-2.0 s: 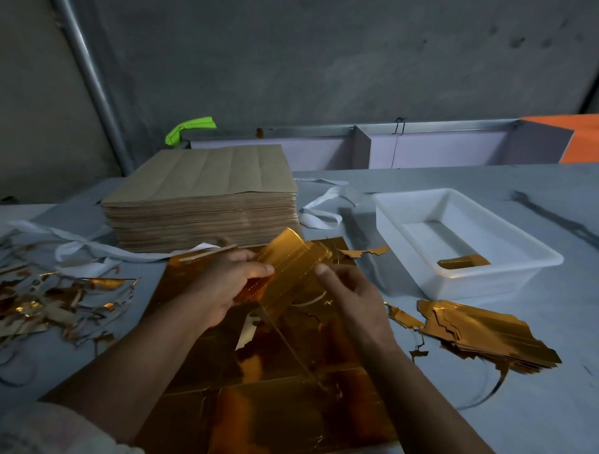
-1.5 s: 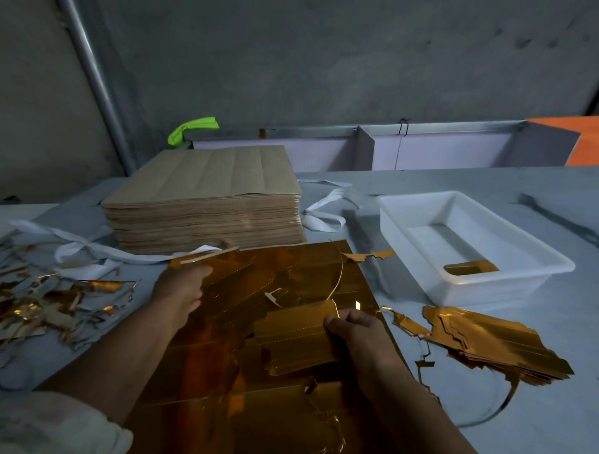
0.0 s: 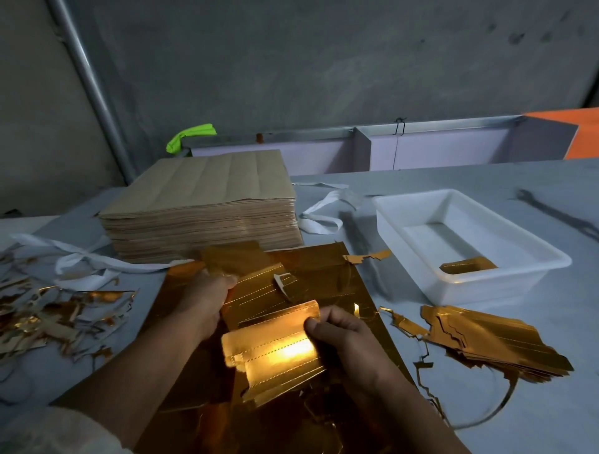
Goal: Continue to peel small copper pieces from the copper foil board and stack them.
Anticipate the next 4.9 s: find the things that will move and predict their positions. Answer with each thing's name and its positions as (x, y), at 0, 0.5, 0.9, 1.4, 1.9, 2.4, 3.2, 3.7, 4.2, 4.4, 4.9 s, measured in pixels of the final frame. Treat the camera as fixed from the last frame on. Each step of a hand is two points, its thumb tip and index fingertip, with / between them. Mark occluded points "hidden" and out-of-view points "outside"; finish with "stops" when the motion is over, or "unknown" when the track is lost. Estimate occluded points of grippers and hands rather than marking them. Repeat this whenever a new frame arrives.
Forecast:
small bunch of copper pieces: (276, 351) (306, 320) (307, 333) (316, 334) (329, 306) (309, 343) (314, 342) (327, 317) (322, 311) (323, 305) (319, 309)
perforated copper cutout: (248, 283) (270, 258) (297, 277) (283, 276) (272, 282) (275, 301) (288, 287) (263, 294) (282, 284) (279, 281) hidden
thin foil edge strip: hidden hidden hidden hidden hidden (291, 293) (282, 268) (267, 275) (290, 273) (282, 269) (312, 275)
left hand: (237, 276)/(231, 270) (255, 265)/(250, 255) (270, 272)/(277, 275) (250, 270)/(257, 293) (258, 291)/(269, 308) (262, 285)/(272, 295) (256, 283)/(261, 307) (239, 289)/(248, 303) (271, 292)/(283, 299) (270, 288)/(279, 291) (275, 286)/(285, 286)
right hand: (305, 322)/(306, 332) (337, 299)/(327, 303) (339, 315)/(335, 305) (351, 322)/(346, 319) (362, 309)/(353, 308) (342, 324)/(340, 326) (345, 324)/(342, 322) (360, 320)/(356, 318) (355, 307)/(352, 310) (353, 303)/(352, 305) (350, 313)/(349, 309)

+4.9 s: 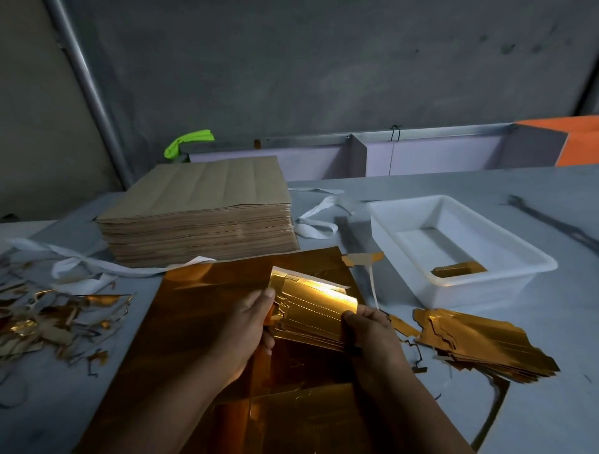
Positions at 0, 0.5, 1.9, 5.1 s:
small bunch of copper pieces: (314, 312) (306, 324) (304, 335) hidden
tangle of copper foil trimmings: (405, 330) (405, 330) (405, 330) (445, 381)
thin foil edge strip: (307, 279) (301, 291) (266, 286) (220, 303)
left hand: (270, 289)/(280, 289) (261, 295)/(268, 303) (236, 283)/(246, 290) (377, 284)/(380, 282)
right hand: (344, 316)/(343, 312) (339, 317)/(340, 307) (335, 319)/(337, 305) (351, 328)/(359, 306)

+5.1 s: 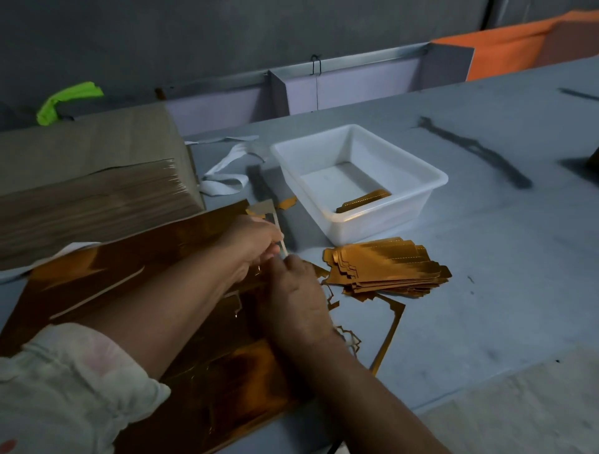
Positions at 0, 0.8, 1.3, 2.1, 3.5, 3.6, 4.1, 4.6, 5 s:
tangle of copper foil trimmings: (344, 318) (295, 269) (246, 274) (123, 303) (158, 249) (142, 223) (112, 245) (102, 265) (119, 270)
left hand: (278, 234)/(282, 231) (250, 267)/(255, 262) (212, 266)/(218, 258) (96, 355)/(67, 357) (173, 267)/(182, 269) (142, 239)/(153, 240) (73, 199)/(67, 206) (69, 229)/(84, 231) (101, 240)/(110, 245)
right hand: (251, 288)/(260, 261) (293, 259)/(297, 249) (235, 220)/(226, 226) (122, 250)/(107, 251) (172, 176)/(147, 173) (178, 182)/(153, 178) (114, 235)/(110, 240) (227, 298)/(232, 288) (233, 287)/(235, 293)

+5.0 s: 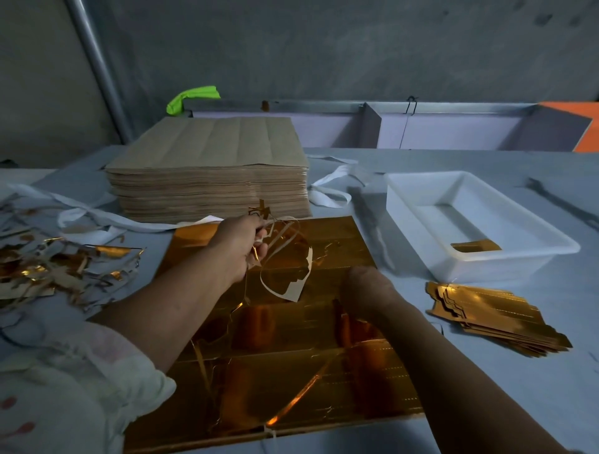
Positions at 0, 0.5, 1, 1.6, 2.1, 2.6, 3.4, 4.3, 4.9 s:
tangle of copper foil trimmings: (273, 248) (304, 214) (311, 210) (364, 203) (314, 210) (290, 210) (334, 210) (249, 223) (105, 241)
left hand: (262, 220)/(267, 226) (292, 185)/(299, 183) (316, 173)/(330, 176) (328, 273)/(330, 270) (332, 209)/(332, 206) (279, 208)/(295, 204) (341, 248)/(336, 262) (269, 246)/(272, 241) (119, 244)/(121, 237)
right hand: (344, 290)/(344, 295) (317, 200)/(306, 201) (320, 165)/(313, 178) (382, 168)/(370, 175) (309, 214)/(303, 214) (269, 219)/(278, 195) (342, 219)/(331, 212) (255, 241)/(286, 211) (266, 267)/(281, 244)

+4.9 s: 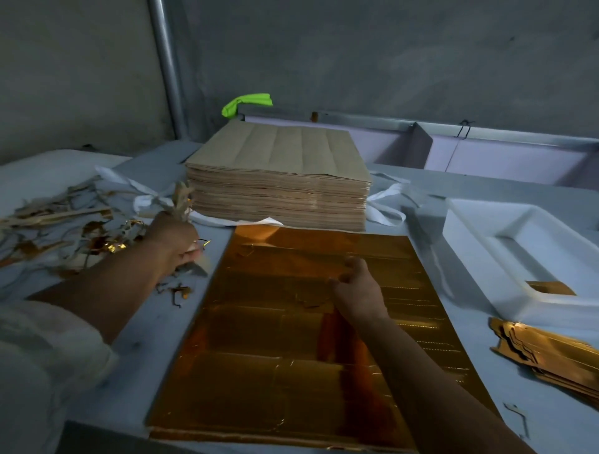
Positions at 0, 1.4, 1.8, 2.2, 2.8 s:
tangle of copper foil trimmings: (183, 229) (199, 250) (199, 250) (163, 251) (154, 248)
left hand: (196, 234)/(197, 227) (284, 283)/(302, 262) (297, 289)/(294, 263) (254, 262)/(233, 238) (223, 253)/(232, 233)
right hand: (328, 276)/(343, 255) (289, 278)/(297, 249) (314, 276)/(315, 259) stops

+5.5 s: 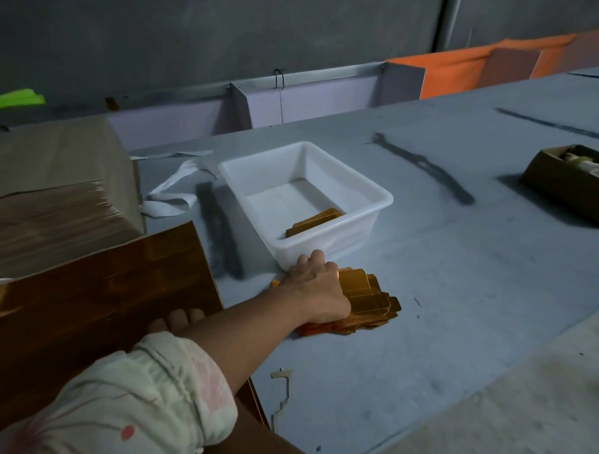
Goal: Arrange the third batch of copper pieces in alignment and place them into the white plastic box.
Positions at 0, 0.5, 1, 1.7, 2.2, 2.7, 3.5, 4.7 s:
thick stack of copper pieces: (344, 301) (332, 319) (178, 275) (101, 332) (93, 316) (92, 309) (115, 300) (124, 297)
left hand: (341, 300)/(335, 274) (340, 319)/(322, 295) (171, 261)/(185, 245) (98, 320)/(121, 306) (106, 306)/(97, 284) (17, 272)/(78, 272) (55, 289)/(86, 277) (68, 312)/(82, 291)

